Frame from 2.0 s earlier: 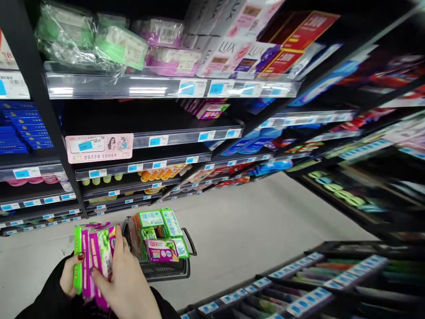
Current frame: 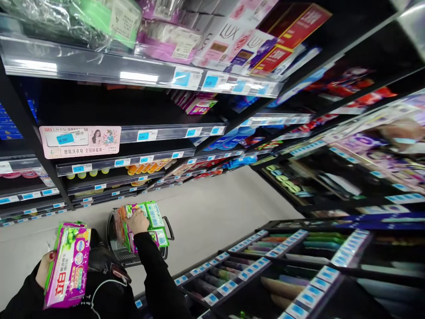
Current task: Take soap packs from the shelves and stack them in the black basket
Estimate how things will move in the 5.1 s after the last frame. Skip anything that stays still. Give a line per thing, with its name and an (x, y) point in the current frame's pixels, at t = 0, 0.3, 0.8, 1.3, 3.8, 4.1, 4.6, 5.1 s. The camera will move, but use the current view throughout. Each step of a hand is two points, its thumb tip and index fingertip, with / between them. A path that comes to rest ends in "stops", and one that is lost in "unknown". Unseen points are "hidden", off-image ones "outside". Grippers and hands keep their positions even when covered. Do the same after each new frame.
purple soap pack: (131, 227) (131, 222) (132, 223) (131, 221) (136, 214) stops
purple soap pack: (69, 265) (71, 269) (67, 278) (67, 277) (89, 253) (113, 245) (138, 232) (177, 211)
green soap pack: (53, 257) (55, 257) (45, 272) (47, 271) (73, 251) (73, 252) (68, 257) (63, 252)
left hand: (59, 258)/(64, 255) (59, 261)/(74, 258) (49, 267)/(69, 263) (51, 267)/(73, 263) (82, 249)/(87, 241) (75, 247)/(82, 246) (66, 248)/(81, 244) (65, 246)/(77, 233)
right hand: (126, 213)/(136, 211) (125, 220)/(135, 206) (125, 226)/(137, 209) (125, 225)/(138, 208) (85, 263)/(101, 222) (124, 235)/(103, 230) (154, 227)/(123, 217) (172, 217)/(177, 199)

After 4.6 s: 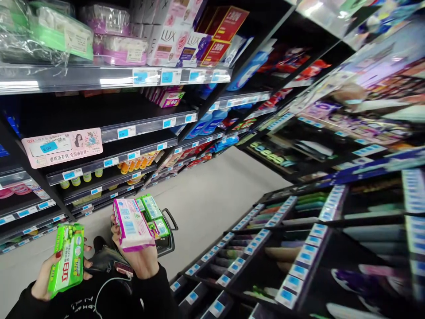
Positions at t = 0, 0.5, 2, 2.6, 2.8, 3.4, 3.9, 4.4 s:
purple soap pack: (133, 223) (169, 199) (149, 201) stops
green soap pack: (68, 259) (63, 256) (76, 245) (124, 226) (138, 229) (174, 221) (161, 219) (161, 221)
left hand: (64, 249)/(79, 244) (63, 247)/(74, 235) (78, 234)/(87, 230) (103, 215)/(100, 201) (90, 218)/(91, 211) (110, 226)/(109, 226) (135, 205)/(136, 209) (138, 206)/(138, 209)
right hand: (142, 213)/(114, 210) (163, 204)/(165, 187) (147, 203)/(144, 189) (135, 211)/(110, 216) (148, 215)/(125, 220) (171, 221)/(178, 214) (163, 216)/(166, 213) (168, 216)/(166, 216)

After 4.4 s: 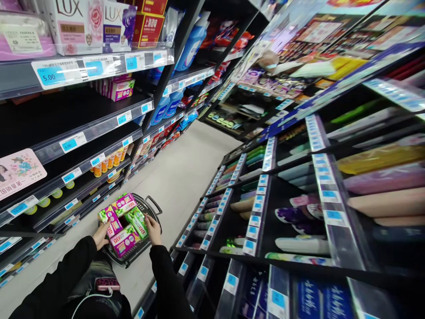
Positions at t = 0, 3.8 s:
left hand: (110, 219)/(112, 219) outside/(130, 276)
right hand: (143, 216)/(143, 215) outside

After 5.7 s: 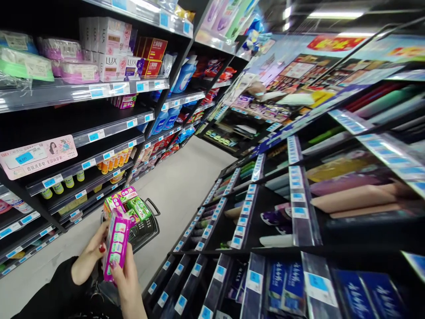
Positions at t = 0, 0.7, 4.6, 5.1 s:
purple soap pack: (118, 245) (169, 260) hidden hidden
left hand: (103, 240)/(114, 220) (106, 254)/(106, 246) unknown
right hand: (114, 256)/(112, 241) (165, 270)/(167, 260) unknown

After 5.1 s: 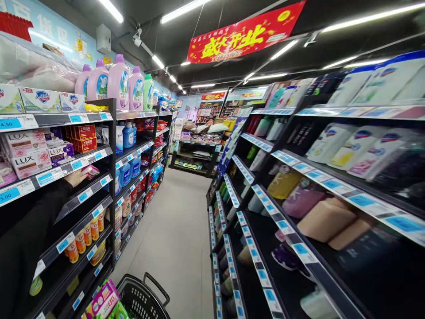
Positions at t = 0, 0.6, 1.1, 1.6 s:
purple soap pack: (90, 172) (90, 308) outside outside
left hand: (88, 174)/(87, 170) (66, 309)/(62, 309) outside outside

